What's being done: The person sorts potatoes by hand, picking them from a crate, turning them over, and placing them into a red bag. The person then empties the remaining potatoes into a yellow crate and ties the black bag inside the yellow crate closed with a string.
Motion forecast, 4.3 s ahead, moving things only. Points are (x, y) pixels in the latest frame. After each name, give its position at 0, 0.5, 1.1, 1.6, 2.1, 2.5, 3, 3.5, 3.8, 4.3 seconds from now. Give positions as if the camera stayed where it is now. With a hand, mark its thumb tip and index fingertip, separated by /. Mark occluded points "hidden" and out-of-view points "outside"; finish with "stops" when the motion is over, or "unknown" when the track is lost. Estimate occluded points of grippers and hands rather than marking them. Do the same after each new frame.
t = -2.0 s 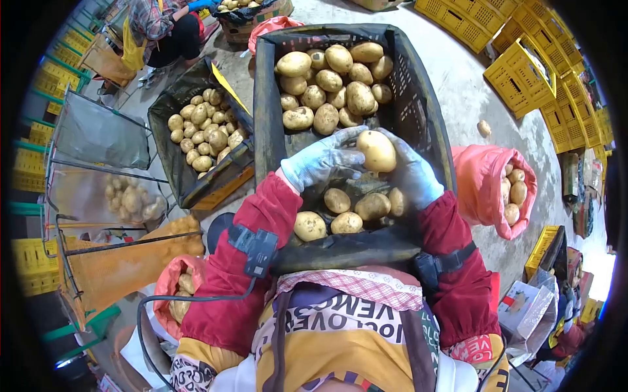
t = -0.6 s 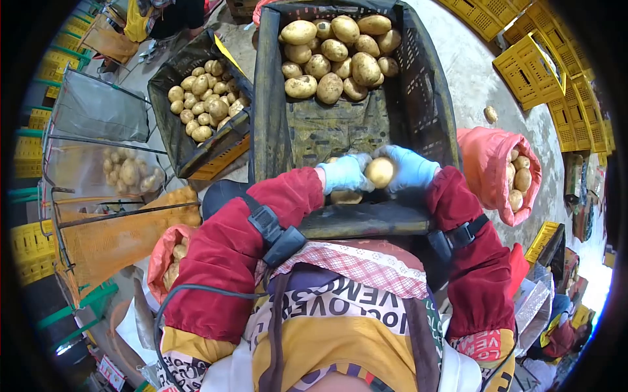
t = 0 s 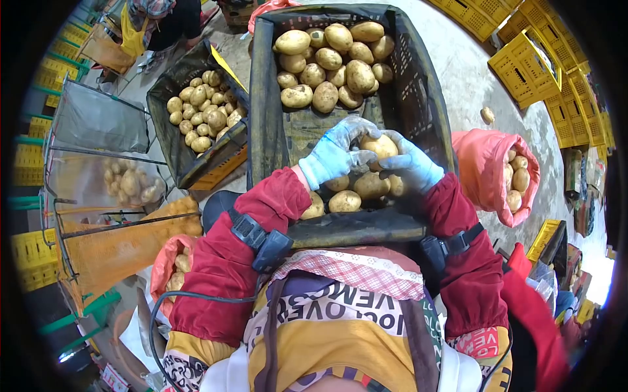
oval yellow potato: (379, 149) (378, 150) (394, 196) (401, 200) stops
large oblong speckled potato: (360, 76) (360, 76) (360, 76) (356, 71) (356, 100) (359, 132) (386, 199) (374, 201) stops
dirt-speckled potato: (325, 97) (325, 97) (325, 97) (325, 97) (325, 97) (325, 97) (325, 97) (322, 99) (330, 110) (365, 141)
left hand: (375, 160)/(376, 133) (372, 150)/(373, 132) (349, 153)/(347, 146) (338, 158)/(332, 147) (334, 112)/(338, 104) (354, 147)/(356, 118) (359, 213)/(367, 198) (335, 154)/(327, 153) (328, 152)/(322, 151) (339, 124)/(351, 129)
right hand: (382, 163)/(374, 135) (385, 164)/(372, 136) (396, 203)/(391, 184) (352, 81)/(373, 64) (359, 121)/(363, 86) (378, 143)/(370, 112) (380, 193)/(378, 183) (324, 111)/(316, 85) (338, 93)/(325, 98) (382, 161)/(367, 115)

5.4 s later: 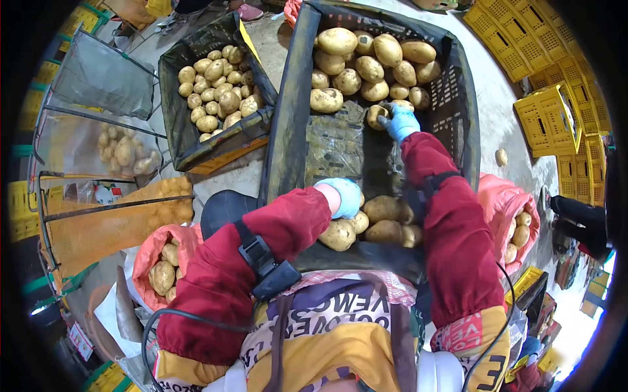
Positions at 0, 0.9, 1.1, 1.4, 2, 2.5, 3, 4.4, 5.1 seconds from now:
pale blemished potato: (378, 117) (392, 166) (393, 165) (330, 182) (330, 200) stops
small oblong potato: (402, 106) (402, 106) (402, 106) (402, 106) (398, 126) (365, 127) (173, 168) hidden hidden
round spotted potato: (419, 97) (419, 97) (419, 97) (419, 97) (419, 97) (419, 97) (419, 97) hidden (409, 149)
left hand: (347, 213)/(346, 206) (379, 149)/(389, 133) (376, 148)/(387, 140) (343, 138)/(341, 130) (348, 160)/(342, 158) (375, 145)/(363, 95) (179, 138)/(186, 138) (363, 111)/(363, 100) (395, 161)/(399, 133)
right hand: (376, 122)/(384, 109) (401, 186)/(403, 143) (396, 186)/(400, 142) (327, 195)/(330, 168) (406, 131)/(399, 115) (378, 127)/(368, 123) (377, 203)/(371, 189) (406, 117)/(419, 98) (411, 179)/(421, 130)

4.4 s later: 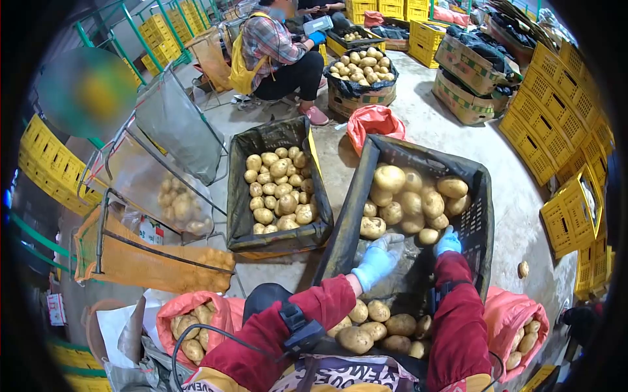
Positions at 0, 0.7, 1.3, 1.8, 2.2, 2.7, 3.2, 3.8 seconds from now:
round spotted potato: hidden (428, 281) (420, 294) (361, 313) (360, 311) (360, 311) (360, 311) hidden
small yellow potato: (428, 236) (428, 236) (428, 236) (428, 236) (428, 236) (406, 270) (390, 261) (387, 256)
plump pale potato: (438, 221) (438, 221) (438, 221) (438, 221) (431, 232) (433, 273) (398, 296) (364, 305)
left hand: (399, 246)/(402, 236) (415, 293)/(423, 270) (400, 276)/(412, 246) (366, 300)/(364, 296) (370, 291)/(370, 288) (401, 274)/(407, 268) (389, 274)/(398, 261) (366, 290)/(364, 285)
right hand: (436, 246)/(449, 229) (425, 307)/(440, 268) (435, 292)/(426, 278) (371, 317)/(369, 309) (425, 241)/(436, 220) (456, 270)/(438, 260) (388, 309)/(401, 279) (386, 266)/(396, 245)

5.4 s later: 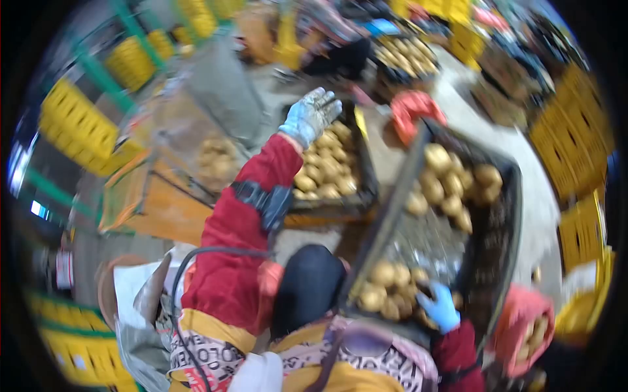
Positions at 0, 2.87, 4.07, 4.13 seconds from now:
long speckled potato: (461, 220) hidden (465, 262) (465, 263)
left hand: (310, 94)/(322, 89) (433, 197)/(437, 194) (461, 249)/(468, 243) (460, 253)/(469, 243)
right hand: (417, 297)/(420, 284) (440, 235)/(444, 228) (491, 262)/(477, 253) (492, 263)/(479, 254)

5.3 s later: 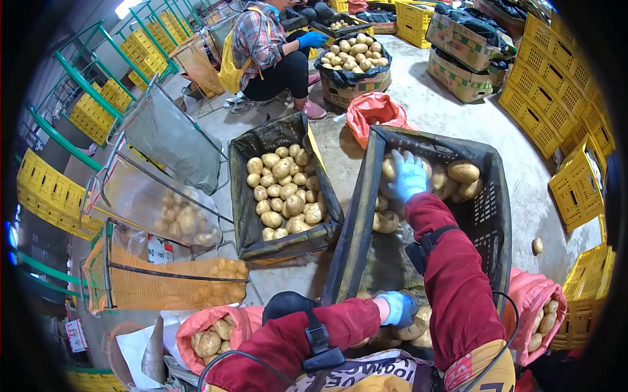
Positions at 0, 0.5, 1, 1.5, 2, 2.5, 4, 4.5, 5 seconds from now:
long speckled potato: hidden (408, 329) (408, 329) (408, 329) (408, 329) (408, 329) (393, 319) (392, 319) (387, 317)
large smooth yellow potato: (394, 170) (459, 269) (450, 302) (446, 302) (442, 303) (415, 306) (410, 303) stops
large elongated potato: (426, 194) (426, 194) (426, 194) (426, 194) (426, 194) (426, 194) (453, 283) (418, 330) (415, 336)
left hand: (408, 321)/(406, 314) (414, 297)/(420, 289) (445, 317)/(446, 287) (430, 322)/(441, 281) (432, 324)/(441, 285) (415, 316)/(420, 292) (391, 314)/(395, 300) (391, 314)/(399, 302) (391, 299)/(389, 296)
right hand: (390, 186)/(396, 152) (479, 278)/(460, 257) (480, 305)/(461, 285) (471, 317)/(456, 287) (472, 303)/(441, 296) (420, 336)/(428, 294) (474, 271)/(447, 271) (421, 345)/(419, 316) (420, 259)/(423, 246)

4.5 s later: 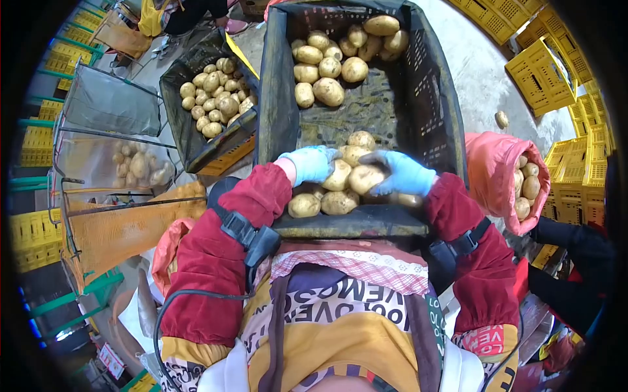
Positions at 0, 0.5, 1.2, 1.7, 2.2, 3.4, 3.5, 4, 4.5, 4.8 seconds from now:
large elongated potato: (367, 179) (370, 192) stops
scarred potato: (328, 92) (328, 92) (348, 77) (350, 122) (348, 131) (54, 138) (32, 156) hidden hidden hidden
round yellow potato: (354, 70) (354, 70) (354, 70) (354, 70) (354, 70) (354, 70) (354, 70) (354, 70) (338, 69) (376, 90)
left hand: (331, 167)/(340, 156) (329, 153)/(329, 153) (340, 129)/(335, 124) (370, 148)/(366, 109) (358, 148)/(333, 94) (58, 140)/(60, 127) (44, 135)/(47, 122) (290, 56)/(290, 49) (309, 62)/(306, 55) (349, 86)/(357, 80)
right hand: (374, 194)/(363, 161) (350, 107)/(351, 95) (355, 110)/(369, 81) (369, 148)/(378, 107) (367, 143)/(363, 118) (375, 138)/(371, 130) (373, 138)/(370, 131) (347, 89)/(350, 82) (331, 78)/(338, 56) (373, 109)/(381, 65)

